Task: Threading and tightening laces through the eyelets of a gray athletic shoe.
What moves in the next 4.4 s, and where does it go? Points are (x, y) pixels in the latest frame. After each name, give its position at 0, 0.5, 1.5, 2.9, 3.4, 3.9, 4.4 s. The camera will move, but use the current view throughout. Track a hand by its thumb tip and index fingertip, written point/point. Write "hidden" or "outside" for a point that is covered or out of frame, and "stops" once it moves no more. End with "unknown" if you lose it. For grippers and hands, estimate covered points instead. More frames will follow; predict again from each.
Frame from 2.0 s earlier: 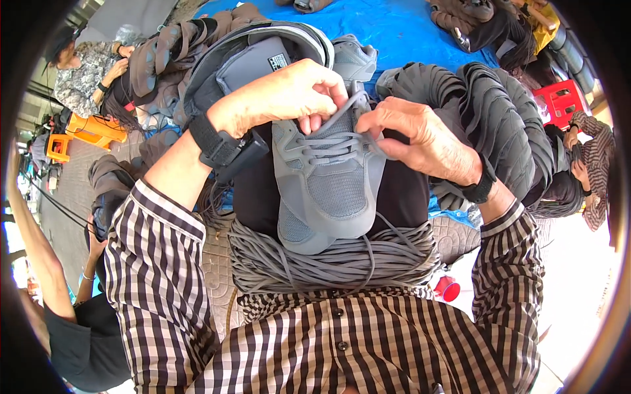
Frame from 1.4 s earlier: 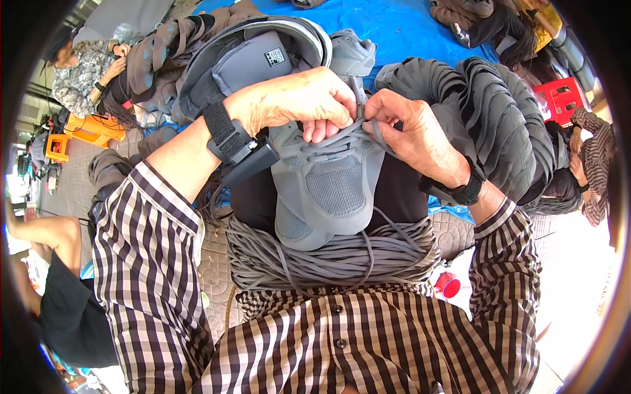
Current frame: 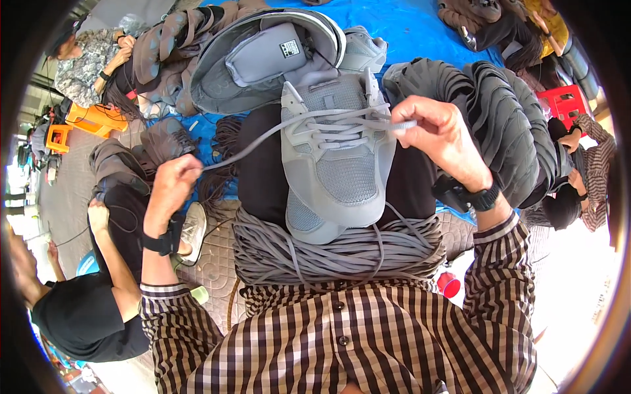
left hand: (194, 172)/(195, 170) (273, 137)/(276, 132) (209, 148)/(211, 153) (175, 157)/(176, 160) (251, 148)/(254, 129) (253, 136)/(260, 122) (250, 140)/(253, 129)
right hand: (394, 129)/(394, 128) (412, 127)/(411, 119) (376, 107)/(370, 110) (389, 110)/(373, 109) (372, 110)/(368, 102) (405, 117)/(391, 101) (413, 107)/(406, 97)

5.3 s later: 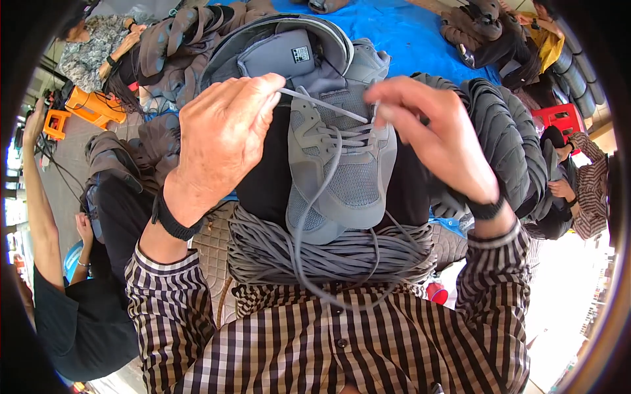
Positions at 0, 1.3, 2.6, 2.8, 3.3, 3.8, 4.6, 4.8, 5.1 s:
left hand: (274, 99)/(281, 83) (258, 136)/(266, 118) (270, 133)/(278, 116) (261, 126)/(273, 105) (237, 149)/(237, 143) (210, 140)/(210, 134) (333, 131)/(329, 126) stops
right hand: (384, 124)/(373, 110) (330, 63)/(324, 73) (371, 112)/(366, 102) (385, 118)/(380, 107) (436, 128)/(436, 126) (443, 123)/(445, 123) (369, 127)/(370, 121) stops

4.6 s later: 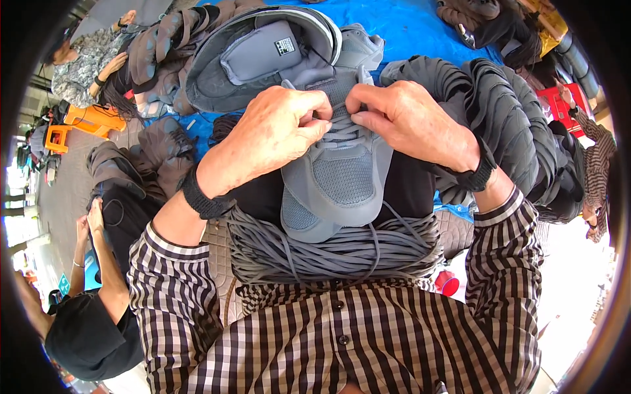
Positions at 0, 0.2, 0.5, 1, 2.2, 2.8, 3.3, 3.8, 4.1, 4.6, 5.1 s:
gray shoelace: (339, 128) (339, 127) (342, 129) (338, 133) (337, 119) (339, 117) (333, 117) (337, 117) (337, 115) (335, 118) (333, 125)
left hand: (324, 125)/(319, 120) (325, 124)/(318, 118) (325, 125)/(321, 117) (322, 127)/(312, 125) (279, 142)/(273, 133) (261, 139)/(261, 128) (227, 168)/(222, 169) (216, 185)/(212, 185) (212, 189)/(210, 189) (208, 190)/(207, 189) (216, 192)/(215, 189)
right hand: (361, 118)/(362, 111) (360, 117)/(363, 111) (360, 121)/(361, 113) (357, 120)/(361, 111) (391, 120)/(390, 104) (425, 113)/(426, 112) (475, 144)/(478, 144) (482, 175)/(484, 175) (489, 169)/(490, 171) (462, 138)/(462, 133) (387, 95)/(386, 93)

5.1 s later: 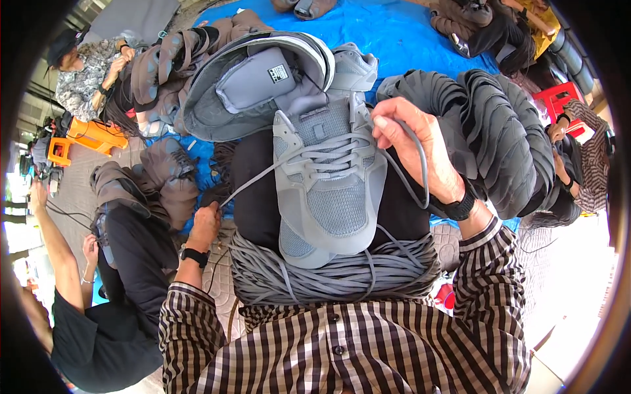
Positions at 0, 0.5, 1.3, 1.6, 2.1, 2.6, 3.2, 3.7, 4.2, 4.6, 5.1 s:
left hand: (218, 212)/(216, 210) (215, 211)/(216, 204) (264, 143)/(266, 134) (286, 147)/(290, 143) (296, 146)/(304, 133) (294, 147)/(285, 143) (291, 146)/(285, 154) (277, 141)/(274, 138) (285, 178)/(276, 169) (284, 184)/(284, 172) (298, 183)/(290, 173)
right hand: (377, 122)/(377, 120) (376, 128)/(375, 119) (372, 124)/(367, 114) (374, 128)/(370, 118) (375, 126)/(370, 116) (381, 127)/(369, 109) (316, 134)/(313, 129) (334, 125)/(328, 122) (438, 84)/(432, 77) (343, 116)/(339, 107) (338, 132)/(341, 123)

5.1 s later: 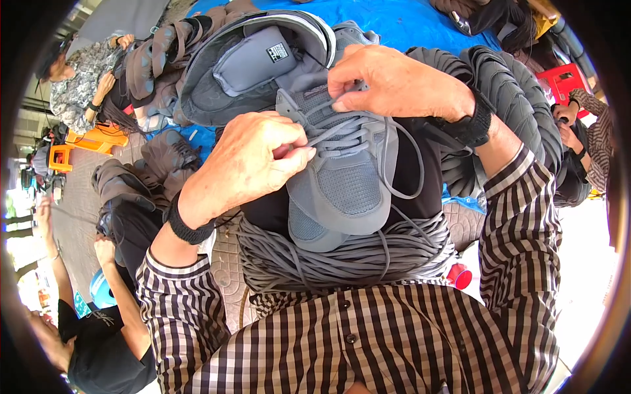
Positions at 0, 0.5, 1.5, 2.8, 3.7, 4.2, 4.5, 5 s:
gray shoelace: (339, 129) (340, 126) (343, 122) (337, 126) (342, 129) (338, 122) (334, 118) (333, 117)
left hand: (303, 159)/(294, 150) (300, 139)/(304, 129) (291, 111)/(300, 101) (280, 119)/(292, 109) (349, 103)/(349, 109) (272, 103)/(257, 97) (195, 156)/(189, 155) (258, 134)/(261, 117)
right hand: (342, 105)/(345, 96) (356, 93)/(362, 85) (427, 97)/(437, 106) (390, 83)/(380, 65) (370, 109)/(373, 97) (397, 95)/(396, 108) (396, 127)/(400, 121) (388, 90)/(393, 84)

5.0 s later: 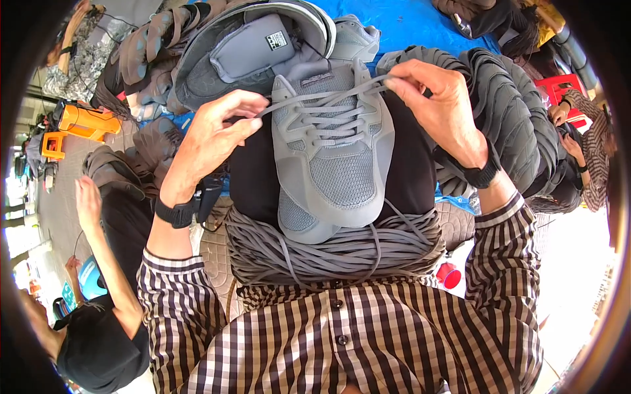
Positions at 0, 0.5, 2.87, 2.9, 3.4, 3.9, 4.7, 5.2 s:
gray shoelace: (332, 108) (334, 112) (328, 113) (329, 113) (334, 116) (334, 116) (336, 120) (336, 121)
left hand: (254, 123)/(257, 105) (264, 123)/(266, 127) (319, 81)/(314, 82) (320, 78)/(315, 81) (313, 61)/(326, 62) (324, 69)/(334, 66) (321, 71)/(337, 58) (322, 71)/(337, 61)
right hand: (390, 85)/(395, 78) (387, 68)/(402, 75) outside outside (364, 87)/(365, 80) (380, 84)/(375, 79) (351, 89)/(353, 80) (351, 87)/(358, 83)

